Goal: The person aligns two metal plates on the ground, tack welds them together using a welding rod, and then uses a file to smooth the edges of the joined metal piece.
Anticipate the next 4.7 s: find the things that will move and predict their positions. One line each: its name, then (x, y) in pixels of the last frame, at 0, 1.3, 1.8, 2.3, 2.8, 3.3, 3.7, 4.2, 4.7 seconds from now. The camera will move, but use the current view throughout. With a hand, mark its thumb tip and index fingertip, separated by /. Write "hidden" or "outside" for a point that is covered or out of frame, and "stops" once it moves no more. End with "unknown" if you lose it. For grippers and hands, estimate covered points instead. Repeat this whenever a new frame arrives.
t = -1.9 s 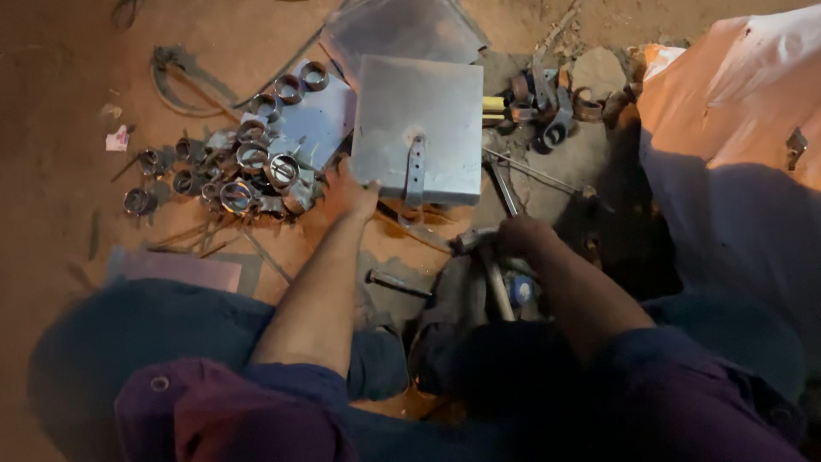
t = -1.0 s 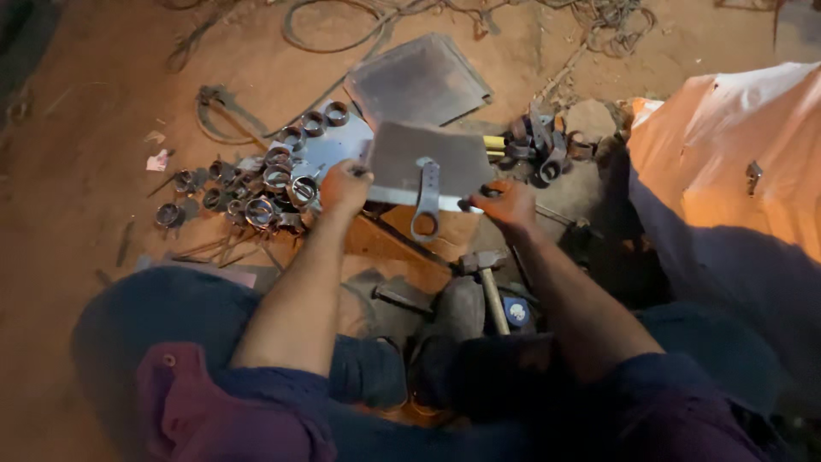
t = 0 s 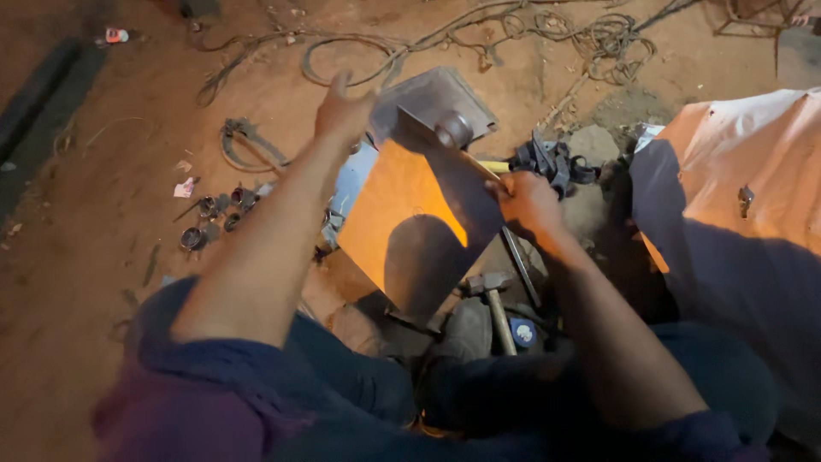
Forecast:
square steel plate with flange and ring bracket: (418, 221) (371, 194) (371, 189) (383, 177) (380, 176) (384, 177) (382, 206) (364, 250) (380, 229)
left hand: (373, 94)/(348, 78) (314, 171)/(304, 176) (317, 164)/(315, 158) (357, 138)/(346, 125) (355, 144)/(356, 125) (361, 146)/(368, 126) (348, 171)/(334, 183) (295, 200)/(281, 218) (357, 155)/(352, 146)
right hand: (489, 185)/(504, 194) (443, 225)/(445, 240) (441, 229)/(444, 206) (436, 239)/(435, 211) (431, 242)/(433, 211) (429, 243)/(434, 210) (441, 255)/(438, 219) (447, 279)/(443, 235) (445, 274)/(446, 235)

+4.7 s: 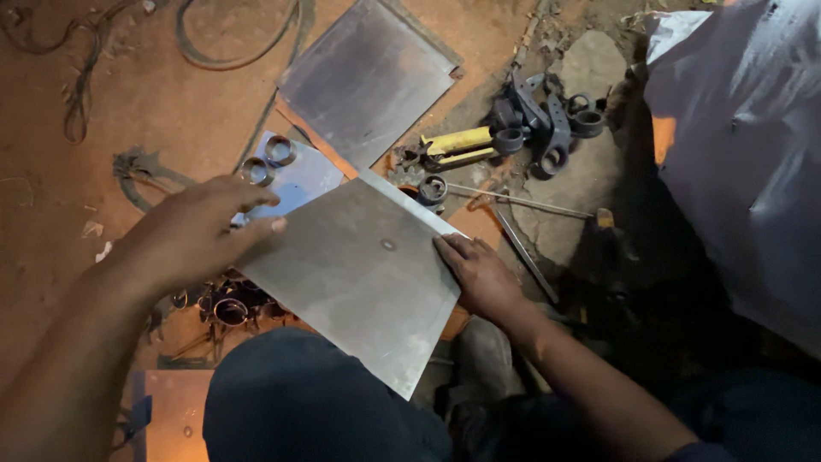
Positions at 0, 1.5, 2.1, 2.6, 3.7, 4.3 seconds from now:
steel-handled hammer: (517, 243) (517, 243) (508, 218) (506, 219) (372, 162) (363, 161)
left hand: (283, 226)/(273, 197) (269, 247)/(236, 270) (270, 236)/(259, 225) (225, 229)/(247, 223) (225, 234)/(249, 229) (229, 237)/(250, 233)
right hand: (450, 284)/(438, 238) (461, 272)/(434, 235) (505, 242)/(512, 224) (522, 241)/(523, 231) (390, 156)/(380, 123) (378, 155)/(377, 142)

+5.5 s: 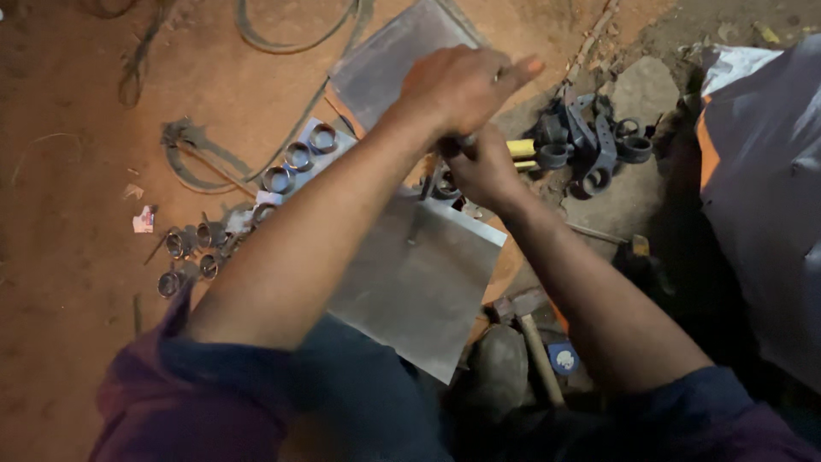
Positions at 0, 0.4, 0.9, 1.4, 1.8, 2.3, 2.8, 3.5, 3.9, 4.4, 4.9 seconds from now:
steel-handled hammer: (436, 160) (430, 159) (430, 158) (428, 160) (413, 169) (419, 171) (415, 173) (416, 175) (419, 173) stops
yellow electrode holder with welding rod: (640, 249) (640, 249) (624, 243) (674, 218) (759, 198) (672, 294) (615, 290) (623, 307) (606, 308) stops
left hand: (536, 65)/(499, 84) (519, 92)/(496, 81) (504, 99)/(479, 94) (492, 91)/(478, 68) (489, 79)/(460, 67) (482, 78)/(458, 66) (483, 86)/(462, 66) (479, 84)/(452, 77) stops
right hand: (442, 144)/(436, 140) (466, 170)/(466, 138) (611, 257)/(620, 257) (665, 220)/(655, 232) (715, 253)/(723, 232) (632, 335)/(651, 282) (588, 327)/(605, 286) (596, 339)/(614, 293) (583, 343)/(604, 307) (589, 344)/(608, 305) (591, 343)/(612, 304)

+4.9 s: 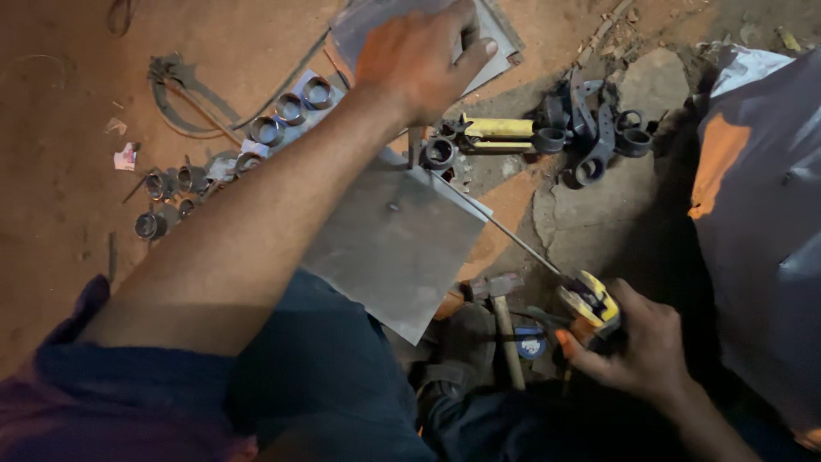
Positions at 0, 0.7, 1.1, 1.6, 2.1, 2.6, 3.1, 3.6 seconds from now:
yellow electrode holder with welding rod: (589, 304) (588, 296) (608, 306) (590, 294) (597, 282) (550, 325) (611, 307) (595, 297)
right hand: (562, 337)/(589, 302) (565, 331)/(592, 280) (572, 334)/(598, 285) (555, 326)/(585, 294) (556, 322)/(582, 286) (550, 351)/(577, 313) (569, 334)/(597, 285) (560, 324)/(589, 282)

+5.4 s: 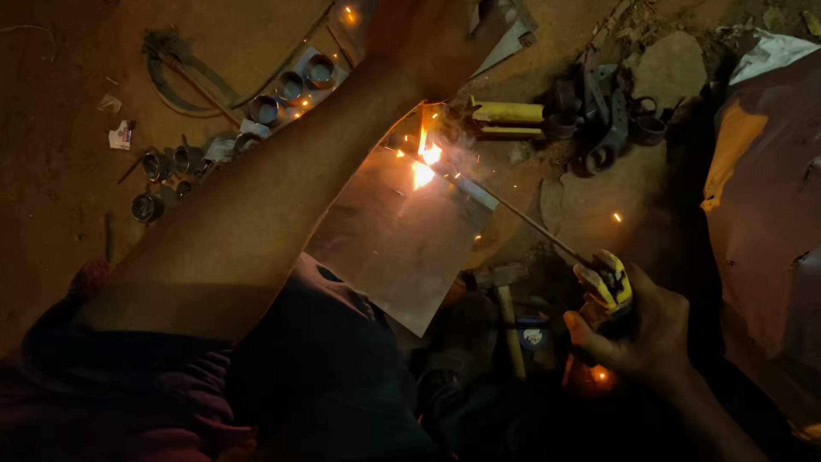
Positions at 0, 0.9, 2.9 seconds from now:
yellow electrode holder with welding rod: (605, 287) (604, 284) (630, 290)

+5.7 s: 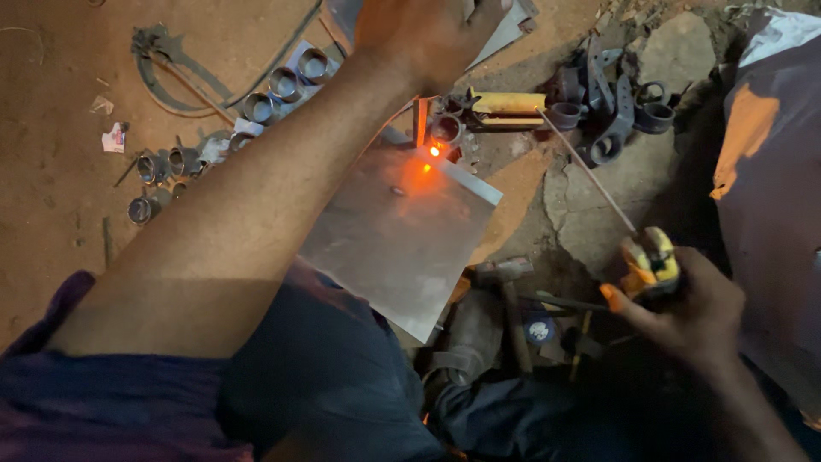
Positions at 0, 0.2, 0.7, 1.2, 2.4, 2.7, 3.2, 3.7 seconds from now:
steel-handled hammer: (422, 110) (421, 108) (422, 107) (428, 109) (437, 110) (438, 110) (440, 107) (427, 109)
yellow electrode holder with welding rod: (652, 264) (628, 268) (592, 296) (582, 296) (570, 282) stops
left hand: (505, 2)/(472, 10) (503, 5)/(469, 23) (506, 9)/(465, 31) (513, 18)/(472, 21) (514, 8)/(485, 17) (509, 9)/(484, 18) outside/(483, 18) (558, 9)/(482, 43)
right hand: (613, 293)/(650, 251) (605, 300)/(635, 263) (623, 306)/(609, 275) (619, 306)/(601, 266) (596, 280)/(586, 262) (596, 283)/(592, 282) (605, 280)/(602, 272) (575, 225)/(584, 191)

